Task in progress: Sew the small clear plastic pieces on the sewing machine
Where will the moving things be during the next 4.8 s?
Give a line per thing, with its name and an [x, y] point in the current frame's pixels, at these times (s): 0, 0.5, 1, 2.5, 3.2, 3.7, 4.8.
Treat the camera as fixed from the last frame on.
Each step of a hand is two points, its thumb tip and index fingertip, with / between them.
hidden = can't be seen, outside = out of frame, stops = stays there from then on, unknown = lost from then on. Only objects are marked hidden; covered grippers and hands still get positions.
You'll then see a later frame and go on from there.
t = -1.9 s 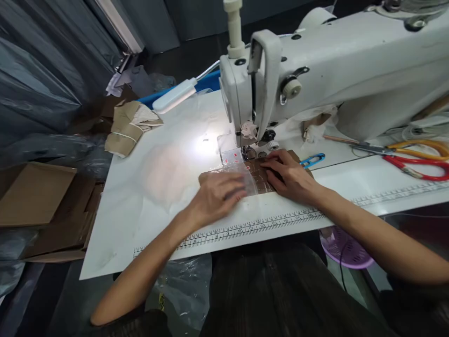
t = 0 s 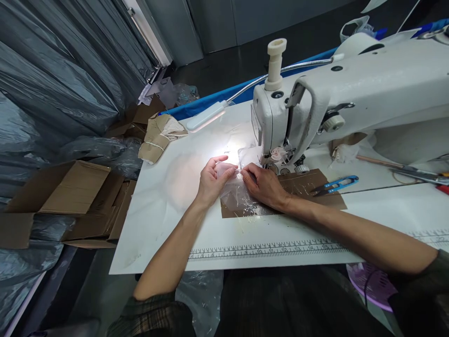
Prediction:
small translucent sheer piece: [234, 183] [233, 183] [234, 185] [236, 184] [296, 262] [335, 333] [333, 321]
left hand: [238, 170]/[228, 159] [238, 170]/[229, 161] [241, 174]/[231, 162] [245, 179]/[236, 165] [328, 292]/[312, 240] outside/[344, 292] [366, 327]/[349, 287]
right hand: [242, 173]/[244, 179] [244, 173]/[244, 179] [244, 174]/[246, 182] [244, 178]/[248, 180] [322, 273]/[309, 263] outside/[358, 336] [366, 324]/[352, 312]

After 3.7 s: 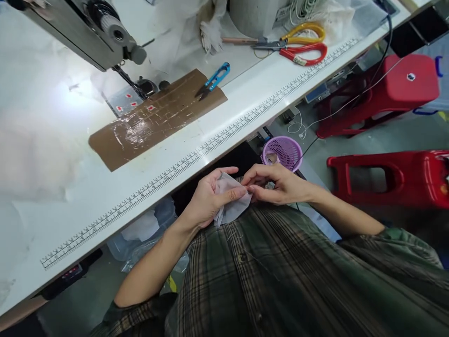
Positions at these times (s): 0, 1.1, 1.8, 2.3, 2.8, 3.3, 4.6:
small translucent sheer piece: [231, 198] [236, 193] [238, 189] [239, 182] stops
left hand: [249, 192]/[238, 171] [250, 182]/[245, 167] unknown
right hand: [250, 192]/[243, 189] [250, 180]/[245, 179] [250, 180]/[251, 180] [248, 181]/[252, 168] [252, 177]/[253, 170] [251, 174]/[249, 175] [253, 171]/[247, 172]

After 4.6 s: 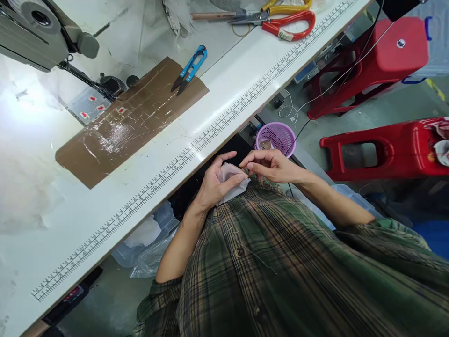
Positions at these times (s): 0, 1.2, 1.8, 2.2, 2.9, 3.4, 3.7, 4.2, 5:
right hand: [246, 169]/[240, 170] [248, 178]/[249, 178] [247, 177]/[245, 177] [245, 182]/[243, 175] [245, 181]/[249, 181] [248, 173]/[244, 173] [249, 173]/[247, 174] [248, 177]/[250, 176] [250, 185]/[247, 178]

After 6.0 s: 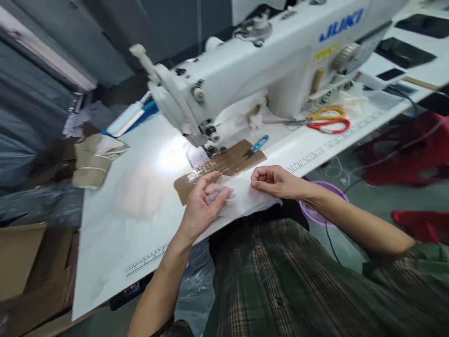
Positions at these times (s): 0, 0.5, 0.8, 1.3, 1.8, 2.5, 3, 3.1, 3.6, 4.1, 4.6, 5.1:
small translucent sheer piece: [242, 197] [194, 184] [196, 194] [196, 188] [191, 184] [203, 174] [204, 172] [205, 173] [205, 179] [208, 176] stops
left hand: [234, 193]/[220, 175] [199, 177]/[197, 181] [189, 176]/[195, 174] [193, 167]/[193, 163] [170, 193]/[174, 170] [190, 154]/[193, 156] [212, 180]/[208, 164] [217, 185]/[209, 163] [208, 172]/[209, 170] [208, 174]/[209, 176] stops
right hand: [247, 187]/[255, 190] [200, 188]/[204, 181] [208, 196]/[202, 198] [211, 182]/[206, 180] [211, 175]/[202, 174] [212, 160]/[213, 163] [215, 168]/[214, 164] [216, 167]/[214, 165] [214, 170]/[211, 172] [217, 165]/[206, 166] stops

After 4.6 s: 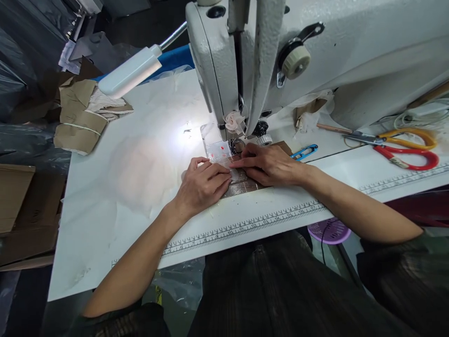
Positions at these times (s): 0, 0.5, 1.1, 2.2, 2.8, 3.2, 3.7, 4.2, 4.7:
small translucent sheer piece: [231, 179] [232, 178] [230, 177] [227, 174] [227, 164] [227, 160] stops
left hand: [228, 179]/[231, 181] [230, 182]/[232, 182] [229, 182]/[231, 184] [228, 175]/[229, 165] [231, 165]/[230, 153] stops
right hand: [245, 170]/[230, 167] [248, 169]/[233, 167] [251, 168]/[234, 167] [247, 182]/[235, 181] [245, 171]/[238, 170] [245, 172]/[237, 170] stops

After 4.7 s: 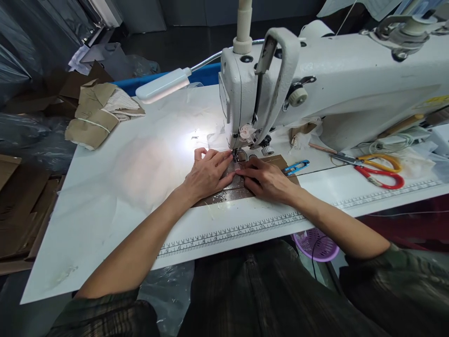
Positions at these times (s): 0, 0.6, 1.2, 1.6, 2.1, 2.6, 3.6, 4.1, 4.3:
small translucent sheer piece: [231, 167] [231, 166] [234, 177] [234, 177] [232, 173] [231, 170] [222, 155] [222, 150] [221, 145]
left hand: [233, 173]/[235, 161] [232, 174]/[237, 164] [231, 183]/[234, 183] [233, 185]/[234, 182] [233, 185]/[231, 184] [233, 184]/[235, 174] [236, 180]/[232, 163] [232, 173]/[233, 156] [226, 164]/[227, 150]
right hand: [245, 178]/[235, 175] [246, 179]/[236, 176] [246, 178]/[235, 174] [246, 177]/[236, 173] [245, 178]/[235, 171] [245, 176]/[237, 169] [251, 153]/[252, 169] [259, 171]/[253, 163] [261, 172]/[251, 163]

